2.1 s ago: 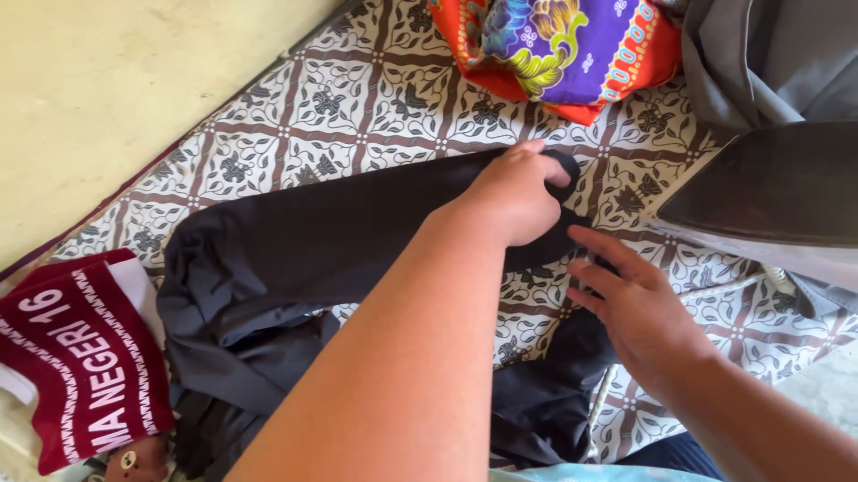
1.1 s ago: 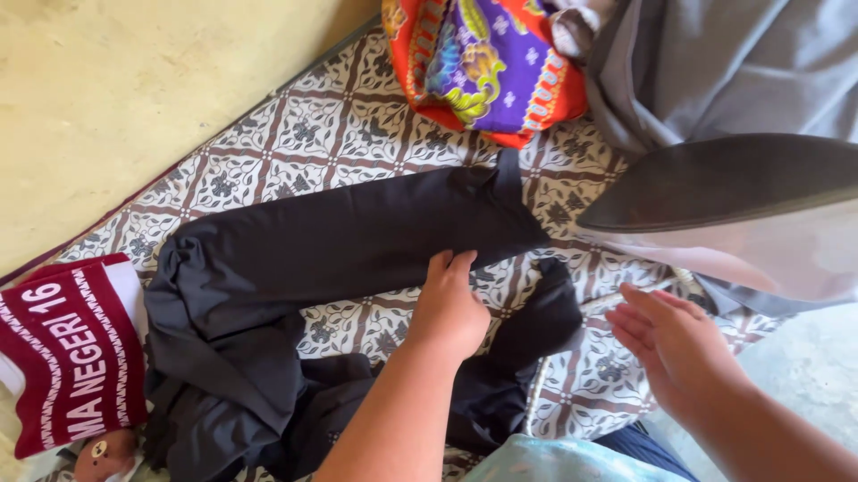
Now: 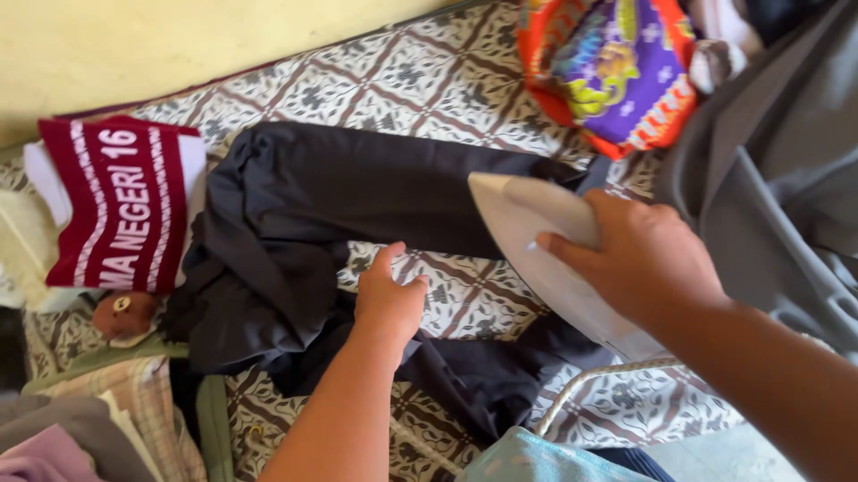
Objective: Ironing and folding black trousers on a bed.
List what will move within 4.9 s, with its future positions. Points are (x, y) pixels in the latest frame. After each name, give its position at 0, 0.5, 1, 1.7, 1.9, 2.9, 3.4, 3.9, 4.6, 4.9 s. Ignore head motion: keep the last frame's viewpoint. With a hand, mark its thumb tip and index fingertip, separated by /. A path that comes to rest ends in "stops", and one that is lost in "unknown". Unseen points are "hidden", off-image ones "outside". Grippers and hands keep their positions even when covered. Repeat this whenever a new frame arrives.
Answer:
white clothes iron: (570, 261) (586, 241) (524, 275) (610, 253) (570, 298) (607, 259) (578, 270) (603, 218) (489, 248) (527, 200)
left hand: (422, 280)/(400, 248) (369, 258)/(327, 226) (364, 251)/(324, 231) (351, 252)/(311, 237) (376, 251)/(348, 226) (467, 290)/(438, 244) (414, 288)/(383, 244) (383, 295)/(355, 250) (332, 290)/(304, 251) (329, 291)/(290, 248)
right hand: (539, 239)/(580, 224) (547, 212)/(598, 200) (492, 284)/(523, 245) (571, 222)/(626, 220) (543, 277)/(592, 271) (587, 244)/(628, 227) (563, 276)/(573, 250) (571, 187)/(621, 177) (442, 249)/(471, 205) (474, 173)/(523, 163)

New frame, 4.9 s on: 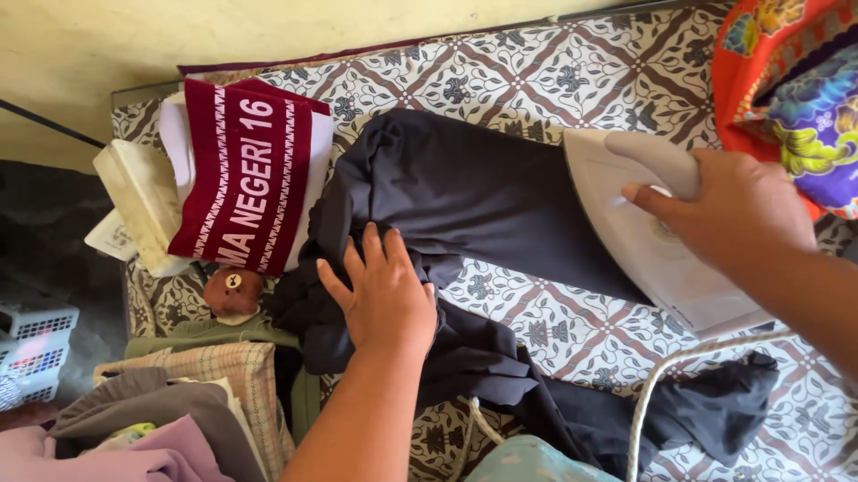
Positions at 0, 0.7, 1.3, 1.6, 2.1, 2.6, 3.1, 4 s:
black trousers: (442, 241) (442, 241) (442, 241) (442, 241) (442, 241) (442, 241) (442, 241) (429, 261)
white clothes iron: (657, 230) (571, 201) (633, 275) (760, 330) (806, 328) outside outside outside
left hand: (425, 291)/(389, 235) (423, 286)/(378, 227) (426, 285)/(380, 231) (470, 300)/(433, 251) (719, 376)/(691, 373) (612, 417)/(601, 406) (630, 409)/(615, 389) (463, 386)/(450, 342)
right hand: (627, 196)/(683, 194) (521, 184)/(565, 173) (595, 255)/(652, 251) (776, 300)/(823, 323) outside outside outside (781, 426)/(759, 419)

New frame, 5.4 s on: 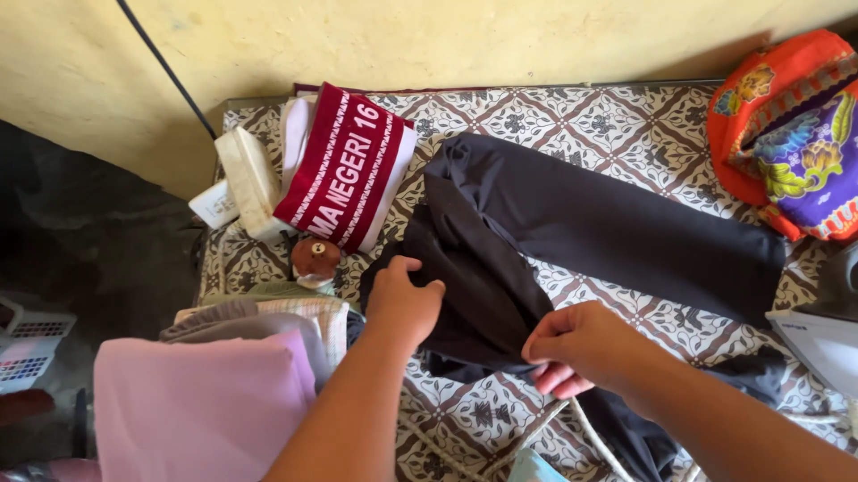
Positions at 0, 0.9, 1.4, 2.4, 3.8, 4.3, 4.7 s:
black trousers: (503, 268) (509, 251) (507, 248) (513, 236) (528, 242) (537, 270) (556, 225)
left hand: (438, 285)/(415, 266) (464, 185)/(455, 193) (503, 115)/(511, 112) (511, 201)/(466, 187) (469, 166)/(447, 130) (545, 167)/(473, 64) (475, 307)/(461, 240)
right hand: (527, 344)/(529, 355) (522, 245)/(535, 247) (514, 137)/(510, 180) (738, 100)/(713, 103) (601, 221)/(620, 136) (522, 226)/(534, 117) outside/(695, 3)

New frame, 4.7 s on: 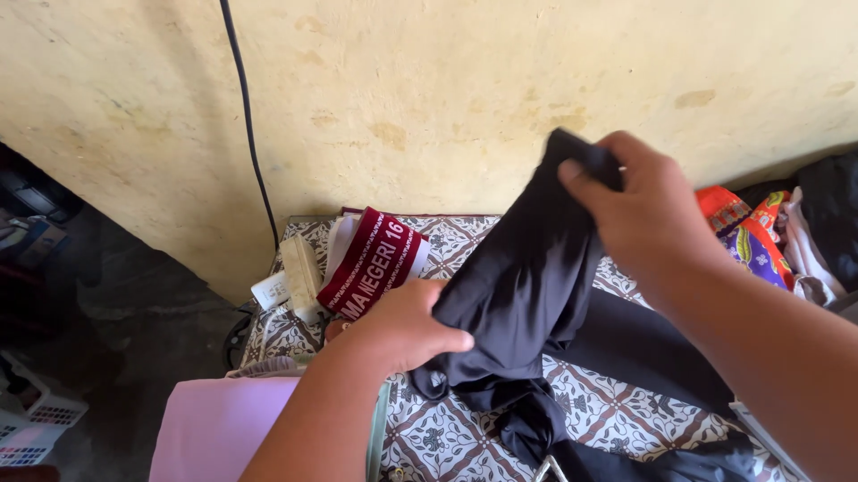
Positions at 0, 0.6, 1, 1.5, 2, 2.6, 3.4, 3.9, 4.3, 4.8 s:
black trousers: (523, 301) (513, 296) (492, 307) (477, 341) (510, 313) (523, 313) (512, 310) (507, 307) (496, 304) (480, 287)
left hand: (465, 349)/(457, 307) (372, 290)/(361, 275) (382, 251)/(367, 270) (466, 254)/(467, 240) (431, 291)/(440, 274) (439, 265)/(453, 257) (477, 188)/(476, 176) (480, 222)/(499, 207) (480, 174)/(459, 152) (447, 115)/(399, 88)
right hand: (561, 171)/(575, 180) (627, 156)/(624, 167) (600, 178)/(594, 190) (467, 295)/(462, 230) (516, 232)/(511, 235) (565, 215)/(551, 215) (508, 205)/(534, 183) (510, 211)/(523, 175) (481, 258)/(503, 246) (512, 225)/(485, 241)

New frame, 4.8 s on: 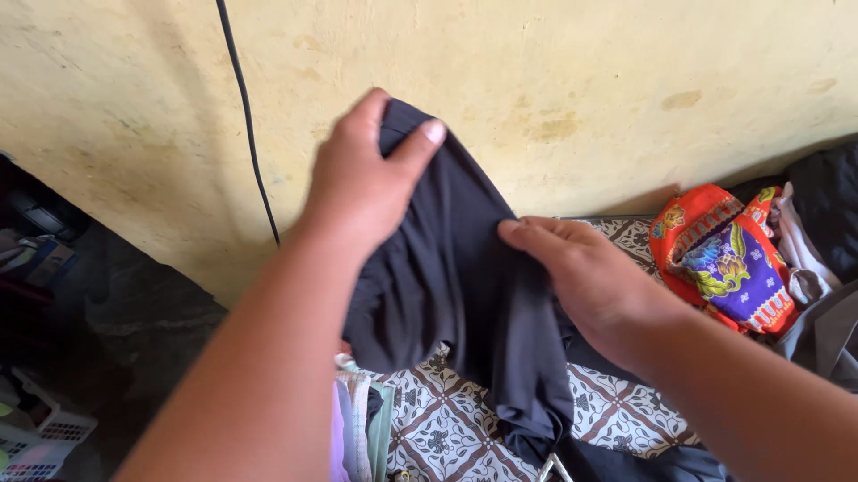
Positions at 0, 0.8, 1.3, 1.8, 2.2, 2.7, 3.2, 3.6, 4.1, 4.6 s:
black trousers: (476, 295) (440, 276) (421, 318) (427, 314) (456, 341) (459, 328) (436, 320) (487, 364) (462, 343) (461, 338)
left hand: (435, 126)/(387, 101) (303, 143)/(292, 140) (198, 201)/(180, 195) (215, 222)/(231, 222) (492, 281)/(489, 230) (397, 257)/(376, 240) (309, 239)/(286, 228) (541, 307)/(524, 269) (428, 277)/(414, 268) (368, 273)/(359, 257)
right hand: (505, 232)/(480, 248) (507, 230)/(498, 260) (518, 335)/(513, 349) (572, 296)/(572, 296) (480, 280)/(469, 285) (509, 307)/(515, 320) (580, 293)/(574, 310) (528, 262)/(506, 281) (553, 331)/(550, 337) (618, 345)/(628, 339)

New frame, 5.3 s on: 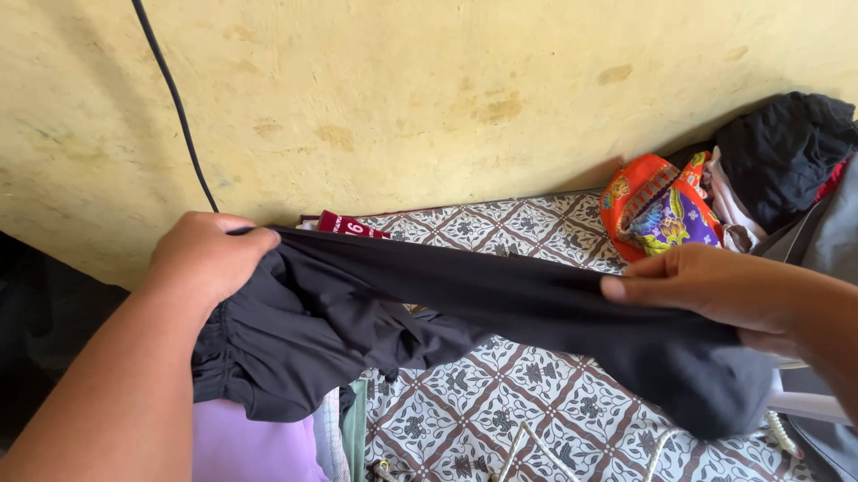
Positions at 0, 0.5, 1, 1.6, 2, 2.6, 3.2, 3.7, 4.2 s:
black trousers: (422, 301) (420, 311) (430, 330) (409, 306) (407, 299) (399, 268) (403, 266) (409, 288) (399, 284)
left hand: (273, 242)/(255, 235) (379, 234)/(349, 237) (448, 269)/(433, 255) (309, 226)/(274, 207) (259, 214)/(219, 207) (245, 211)/(209, 206) (231, 231)/(198, 234) (104, 262)/(95, 248) (156, 249)/(145, 242)
right hand: (602, 287)/(609, 308) (564, 290)/(589, 264) (476, 273)/(464, 278) (549, 300)/(542, 309) (586, 279)/(595, 303) (594, 229)/(577, 261) (616, 229)/(602, 251) (716, 221)/(742, 208) (663, 255)/(690, 242)

